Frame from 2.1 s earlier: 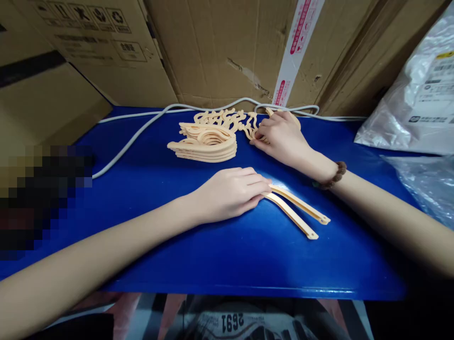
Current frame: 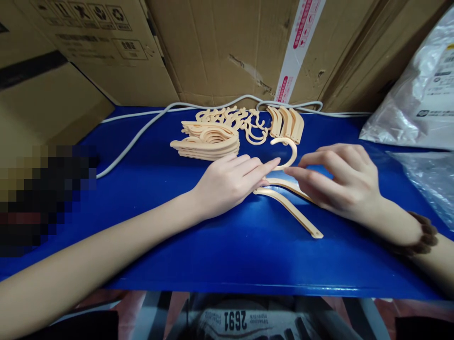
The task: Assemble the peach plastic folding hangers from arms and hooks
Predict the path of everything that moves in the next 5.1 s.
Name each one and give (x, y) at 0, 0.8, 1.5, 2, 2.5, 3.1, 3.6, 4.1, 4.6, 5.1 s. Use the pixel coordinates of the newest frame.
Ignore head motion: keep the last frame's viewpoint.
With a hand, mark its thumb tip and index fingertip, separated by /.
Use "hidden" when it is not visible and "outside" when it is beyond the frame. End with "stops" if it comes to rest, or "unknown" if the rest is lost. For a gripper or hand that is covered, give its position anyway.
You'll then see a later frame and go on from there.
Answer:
peach plastic hanger hook: (289, 156) (275, 165) (276, 165) (285, 159) (287, 158) (286, 160) (284, 164) (281, 168) stops
peach plastic hanger arm: (292, 208) (292, 208) (292, 208) (292, 208) (292, 208) (289, 218) (289, 218) (284, 216) (280, 219) (281, 218)
peach plastic hanger arm: (292, 188) (292, 188) (292, 188) (292, 188) (292, 188) (291, 205) (292, 206) (290, 207) stops
left hand: (272, 180)/(277, 158) (267, 175)/(278, 145) (275, 192)/(281, 169) (273, 193)/(269, 183) (267, 189)/(272, 180) (267, 190)/(262, 190) (270, 193)/(267, 190) (269, 191)/(263, 187) (267, 188)/(264, 184) (266, 188)/(265, 184)
right hand: (296, 180)/(282, 172) (279, 197)/(265, 172) (278, 191)/(274, 179) (288, 168)/(280, 164) (288, 167)/(282, 166) (287, 168)/(281, 169) (284, 173)/(278, 175) (284, 175)/(278, 178) stops

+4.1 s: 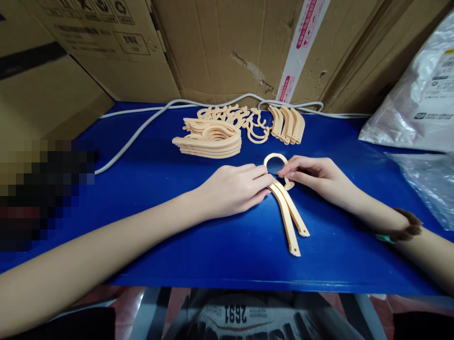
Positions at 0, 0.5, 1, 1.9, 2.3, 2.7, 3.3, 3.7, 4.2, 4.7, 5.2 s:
peach plastic hanger arm: (285, 213) (281, 217) (282, 216) (281, 219) (277, 214) (272, 209) (241, 205) (235, 172) stops
peach plastic hanger arm: (292, 205) (288, 204) (288, 204) (288, 204) (286, 200) (284, 196) stops
left hand: (271, 190)/(265, 186) (268, 186)/(265, 182) (268, 186)/(266, 183) (265, 183)/(267, 183) (265, 181)/(269, 181) (261, 179)/(261, 178) (267, 188)/(261, 181) (256, 177)/(259, 172) stops

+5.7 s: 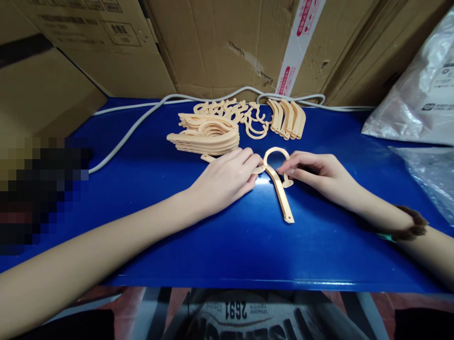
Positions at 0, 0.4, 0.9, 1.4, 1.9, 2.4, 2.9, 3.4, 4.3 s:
peach plastic hanger hook: (285, 161) (285, 162) (284, 162) (288, 158) (290, 153) (292, 155) (291, 158) (297, 149) (298, 148)
peach plastic hanger arm: (233, 167) (232, 168) (232, 168) (234, 167) (235, 170) (244, 172) (244, 174) (250, 176) (250, 175)
left hand: (255, 174)/(258, 170) (255, 173)/(257, 170) (254, 173)/(257, 169) (256, 171)/(263, 166) (258, 173)/(257, 175) (267, 179)/(271, 174) (268, 182)/(273, 177) (274, 187)/(279, 179) (277, 186)/(280, 173)
right hand: (286, 171)/(279, 174) (286, 174)/(278, 176) (286, 174)/(277, 176) (287, 170)/(278, 171) (288, 169)/(281, 167) (287, 176)/(280, 171) (284, 180)/(278, 174) (291, 167)/(286, 160) (292, 166)/(288, 158)

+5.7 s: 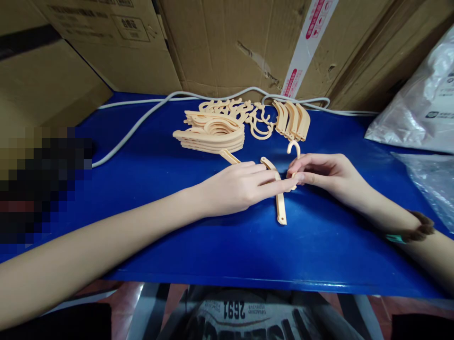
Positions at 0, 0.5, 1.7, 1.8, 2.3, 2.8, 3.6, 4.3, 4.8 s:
peach plastic hanger hook: (297, 158) (300, 157) (295, 160) (297, 157) (310, 162) (270, 134) (278, 147) (283, 159) (282, 162)
peach plastic hanger arm: (253, 176) (253, 175) (253, 175) (251, 175) (242, 184) (243, 191) (239, 187) (233, 186) (239, 183)
peach plastic hanger arm: (279, 192) (279, 192) (279, 192) (279, 192) (279, 192) (278, 192) (299, 185) (299, 186) (302, 188)
left hand: (275, 186)/(295, 181) (275, 187)/(296, 182) (275, 188)/(288, 182) (275, 186)/(288, 179) (277, 186)/(273, 181) (278, 165)/(264, 170) (273, 174)/(268, 184) (270, 182)/(258, 186) (269, 187)/(259, 187)
right hand: (294, 179)/(288, 173) (296, 177)/(293, 175) (291, 177)/(288, 174) (291, 176)/(290, 174) (288, 185)/(286, 182) (276, 196)/(265, 173) (296, 182)/(275, 184) (289, 181)/(281, 182) (290, 179)/(288, 182)

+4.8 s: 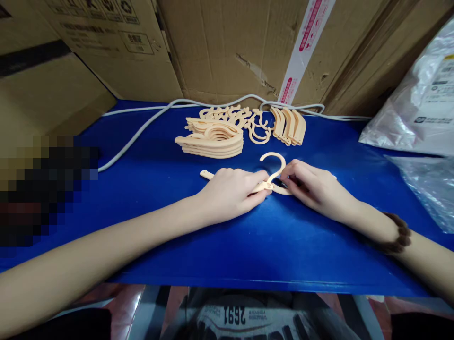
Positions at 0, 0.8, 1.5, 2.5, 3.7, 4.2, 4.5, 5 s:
peach plastic hanger hook: (279, 165) (282, 167) (279, 158) (275, 150) (277, 162) stops
peach plastic hanger arm: (238, 186) (243, 188) (242, 191) (242, 197) (239, 201) (238, 203) (239, 203) (239, 199)
left hand: (267, 189)/(258, 190) (279, 195)/(263, 195) (284, 176)/(274, 190) (276, 171)/(280, 181) (276, 183)/(279, 187) (274, 185)/(280, 188) (274, 185)/(280, 188) (273, 181)/(278, 187)
right hand: (287, 182)/(285, 185) (292, 184)/(291, 184) (288, 196)/(281, 184) (284, 199)/(278, 189) (282, 194)/(275, 182) (282, 195)/(282, 188) (281, 193)/(283, 186) (282, 200)/(278, 190)

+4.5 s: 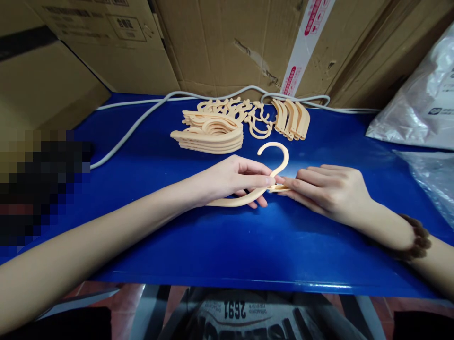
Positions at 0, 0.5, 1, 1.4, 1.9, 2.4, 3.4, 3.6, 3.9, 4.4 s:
peach plastic hanger hook: (281, 157) (279, 155) (277, 152) (278, 152) (280, 154) (282, 166) (281, 161) (282, 159) (281, 157) (282, 153)
left hand: (276, 182)/(282, 185) (276, 177)/(280, 184) (273, 176)/(281, 179) (273, 177)/(282, 181) (273, 178)/(280, 181) (275, 185)/(278, 189) (276, 183)/(275, 187) (277, 181)/(274, 185) (277, 182)/(272, 185) (278, 181)/(270, 183)
right hand: (284, 190)/(285, 183) (284, 197)/(281, 187) (283, 197)/(277, 187) (286, 197)/(280, 185) (285, 197)/(282, 186) (284, 199)/(280, 188) (283, 201)/(277, 190) stops

